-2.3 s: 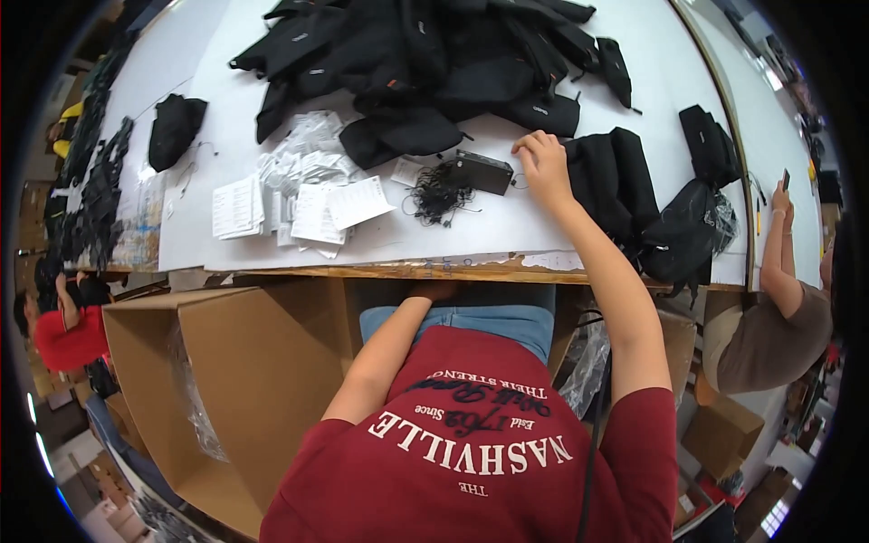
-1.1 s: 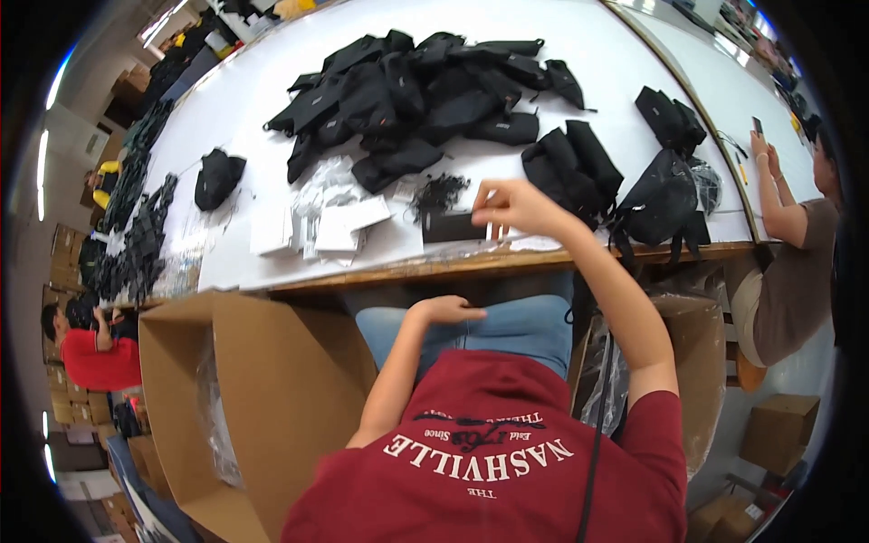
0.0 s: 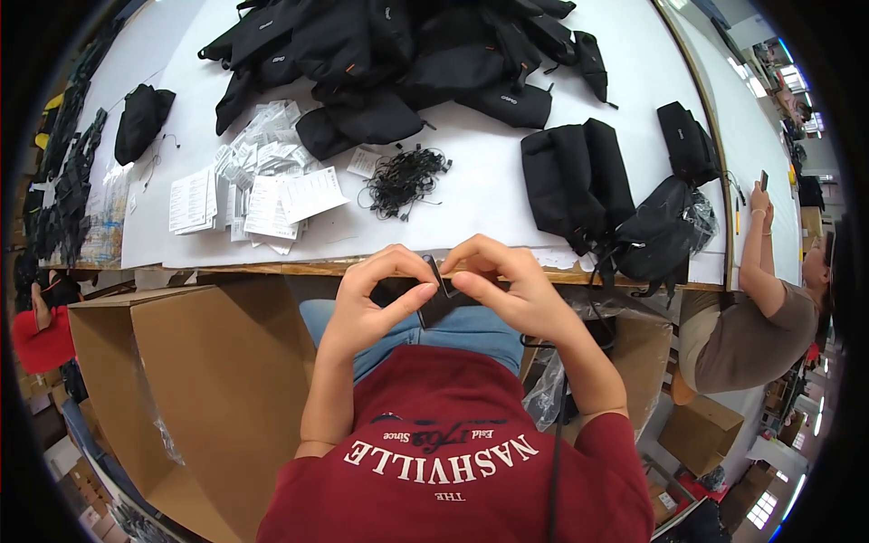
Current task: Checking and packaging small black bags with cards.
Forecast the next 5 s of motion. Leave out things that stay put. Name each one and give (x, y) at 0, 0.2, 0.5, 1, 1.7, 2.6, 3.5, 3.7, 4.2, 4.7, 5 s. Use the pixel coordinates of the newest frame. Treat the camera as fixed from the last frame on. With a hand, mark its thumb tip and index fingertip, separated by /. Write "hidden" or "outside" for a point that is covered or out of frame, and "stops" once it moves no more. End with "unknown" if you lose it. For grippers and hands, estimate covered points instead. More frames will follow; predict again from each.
black zip pouch: (451, 72) (451, 72) (451, 72) (520, 98) (443, 224) (450, 200) (446, 205) (446, 205) (446, 205) (446, 205) (455, 214)
black hang tag with white card and string: (434, 296) (436, 274) (470, 276) (521, 280) (516, 310) (464, 309) (454, 317) (454, 325) (455, 323) (471, 331) (481, 336)
left hand: (430, 294)/(425, 286) (442, 273)/(437, 266) (477, 212)/(471, 199) (485, 84)/(485, 69) (461, 192)/(472, 190) (447, 288)/(450, 278) (446, 299)/(445, 294) (453, 309)/(451, 302) (450, 316)/(445, 314) (469, 346)/(463, 343) (487, 350)/(489, 327)
right hand: (452, 279)/(447, 269) (457, 287)/(458, 279) (491, 279)/(492, 277) (544, 274)/(544, 271) (533, 310)/(536, 306) (463, 295)/(468, 287) (497, 277)/(491, 271) (478, 284)/(477, 271) (462, 296)/(462, 281) (458, 273)/(462, 246) (463, 260)/(465, 211)

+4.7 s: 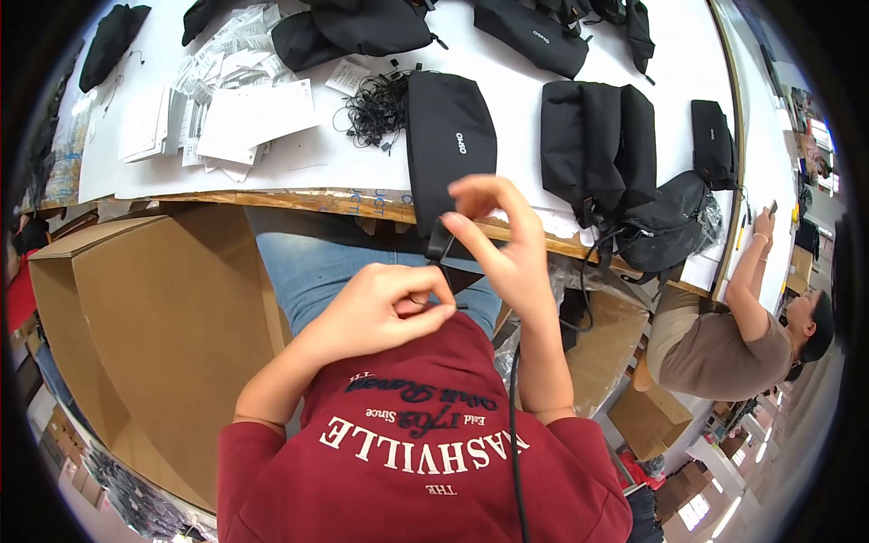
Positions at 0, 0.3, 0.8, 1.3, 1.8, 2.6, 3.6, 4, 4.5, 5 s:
black zip pouch: (452, 144) (454, 152) (432, 245) (440, 258) (432, 233) (438, 302) (447, 304) (467, 283) (430, 293) (427, 254)
black hang tag with white card and string: (450, 296) (460, 303) hidden hidden hidden (573, 217) (523, 257) (487, 247) hidden hidden
left hand: (446, 313)/(439, 309) (467, 323)/(473, 297) (400, 261)/(426, 246) (384, 300)/(407, 290) (397, 257)/(388, 238) (414, 324)/(421, 315) (418, 321)/(422, 313) (434, 289)/(434, 269) (415, 278)/(408, 265) (252, 51)/(246, 51)
right hand: (446, 225)/(457, 193) (452, 207)/(465, 151) (469, 266)/(446, 222) (497, 234)/(472, 207) (462, 269)/(462, 226) (606, 204)/(584, 203) (533, 223)/(514, 248) (495, 237)/(515, 269) (438, 310)/(461, 296) (454, 289)/(472, 278)

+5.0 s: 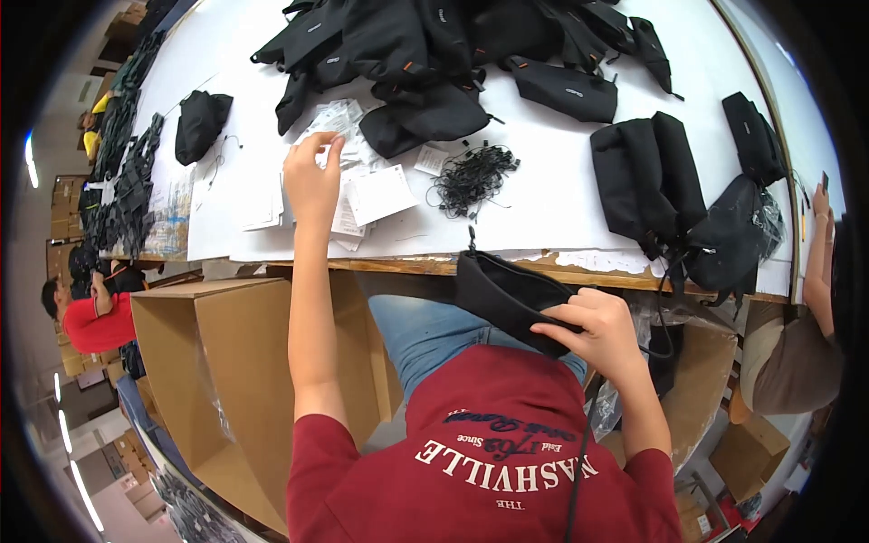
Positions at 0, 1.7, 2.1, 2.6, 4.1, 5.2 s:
black zip pouch: (513, 299) (447, 266) (448, 277) (435, 304) (502, 307) (485, 301)
left hand: (344, 142)/(340, 142) (426, 261)/(443, 240) (435, 278)/(444, 245) (406, 271)/(416, 279) (511, 266)/(523, 249) (472, 233)/(490, 236)
right hand: (540, 329)/(555, 318) (517, 316)/(520, 295) (516, 321)/(509, 295) (509, 333)/(509, 283) (542, 266)/(544, 253) (514, 319)/(519, 312)

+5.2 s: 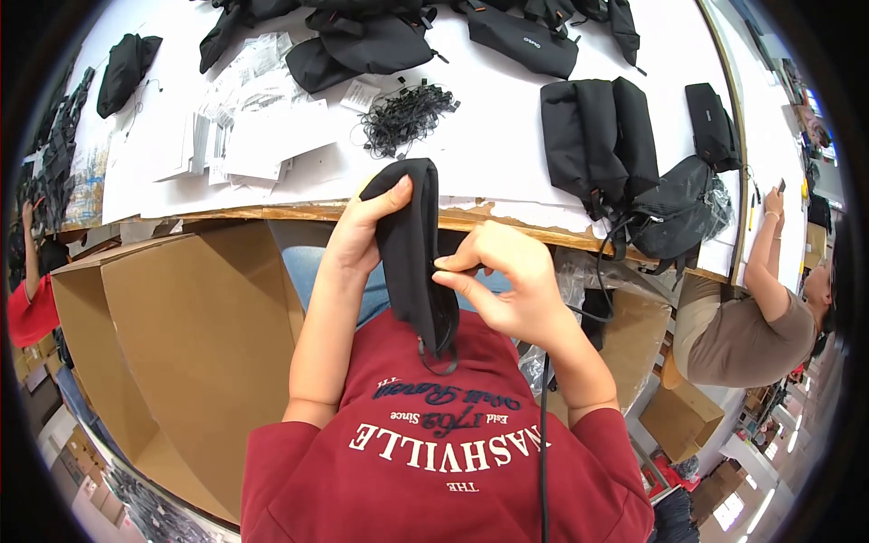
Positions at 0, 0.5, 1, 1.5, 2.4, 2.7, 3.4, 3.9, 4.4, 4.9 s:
black zip pouch: (413, 251) (368, 207) (413, 247) (373, 216) (409, 174) (465, 160) (465, 215) (660, 131) stops
white printed card with black hang tag: (299, 129) (299, 129) (299, 129) (299, 129) (299, 129) (299, 129) (299, 129) (299, 129) (299, 129) (289, 164)
left hand: (400, 174)/(420, 179) (331, 119)/(359, 129) (428, 162)/(439, 156) (345, 126)/(369, 134) (323, 136)/(357, 123) (349, 166)/(367, 120) (365, 182)/(362, 134) (380, 171)/(384, 126) (265, 150)/(232, 132) (290, 161)/(251, 162)
right hand: (446, 272)/(453, 264) (431, 301)/(435, 289) (456, 231)/(462, 224) (432, 292)/(435, 285) (475, 240)/(416, 223) (518, 200)/(542, 163) (528, 232)/(534, 194) (662, 177)/(682, 159) (659, 182)/(668, 156) (448, 160)/(458, 153)

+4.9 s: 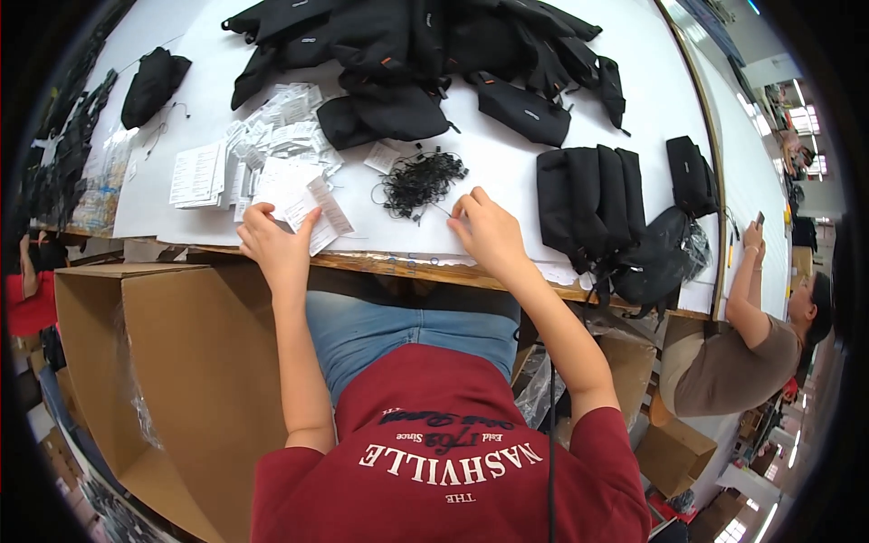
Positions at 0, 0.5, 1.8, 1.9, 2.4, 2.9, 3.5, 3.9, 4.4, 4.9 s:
white printed card with black hang tag: (320, 217) (347, 225) (403, 190) (401, 191) (384, 168) (411, 212) (459, 265) (468, 268) (476, 290) (466, 309)
black string tag fastener: (445, 212) (438, 211) (514, 189) (511, 192) (514, 211) (493, 255) (484, 248) (491, 248) (510, 259) (484, 281)
left hand: (311, 212)/(274, 208) (335, 219)/(335, 206) (412, 200)/(410, 164) (415, 198)/(409, 166) (396, 175)/(386, 145) (422, 209)/(424, 194) (465, 262)/(465, 247) (478, 263)/(482, 242) (474, 264)/(494, 261) (475, 283)/(476, 276)
right hand: (453, 221)/(462, 215) (447, 218)/(456, 213) (571, 169)/(572, 159) (579, 169)/(579, 160) (624, 179)/(622, 170) (516, 233)/(529, 201) (488, 258)/(502, 227) (496, 252)/(506, 237) (510, 265)/(518, 256) (486, 288)/(495, 278)

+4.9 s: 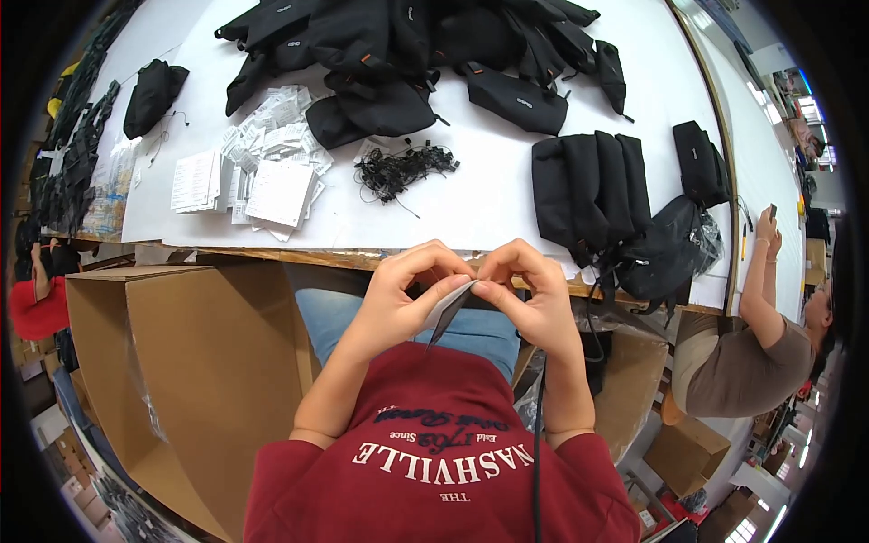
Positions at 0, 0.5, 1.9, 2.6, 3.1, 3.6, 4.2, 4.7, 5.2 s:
black zip pouch: (352, 34) (352, 34) (356, 11) (482, 183) (489, 192) (474, 198) (472, 198) (466, 204) (466, 204)
white printed card with black hang tag: (448, 308) (467, 318) (465, 279) hidden hidden hidden hidden (459, 295) (434, 292)
black string tag fastener: (474, 278) (479, 276) (481, 259) (485, 227) hidden hidden hidden (449, 260) (437, 275)
left hand: (462, 281)/(464, 274) (471, 284)/(470, 279) (388, 56)/(389, 43) (465, 222)/(471, 212) (471, 258)/(478, 241) (456, 258)/(446, 252) (446, 258)/(442, 255) (425, 251)/(426, 248) (428, 259)/(430, 254)
right hand: (474, 287)/(484, 276) (484, 282)/(488, 279) (483, 284)/(482, 281) (494, 234)/(498, 232) (488, 249)/(490, 243) (475, 268)/(478, 258) (464, 270)/(469, 259) (475, 266)/(480, 258) (444, 292)/(451, 278)

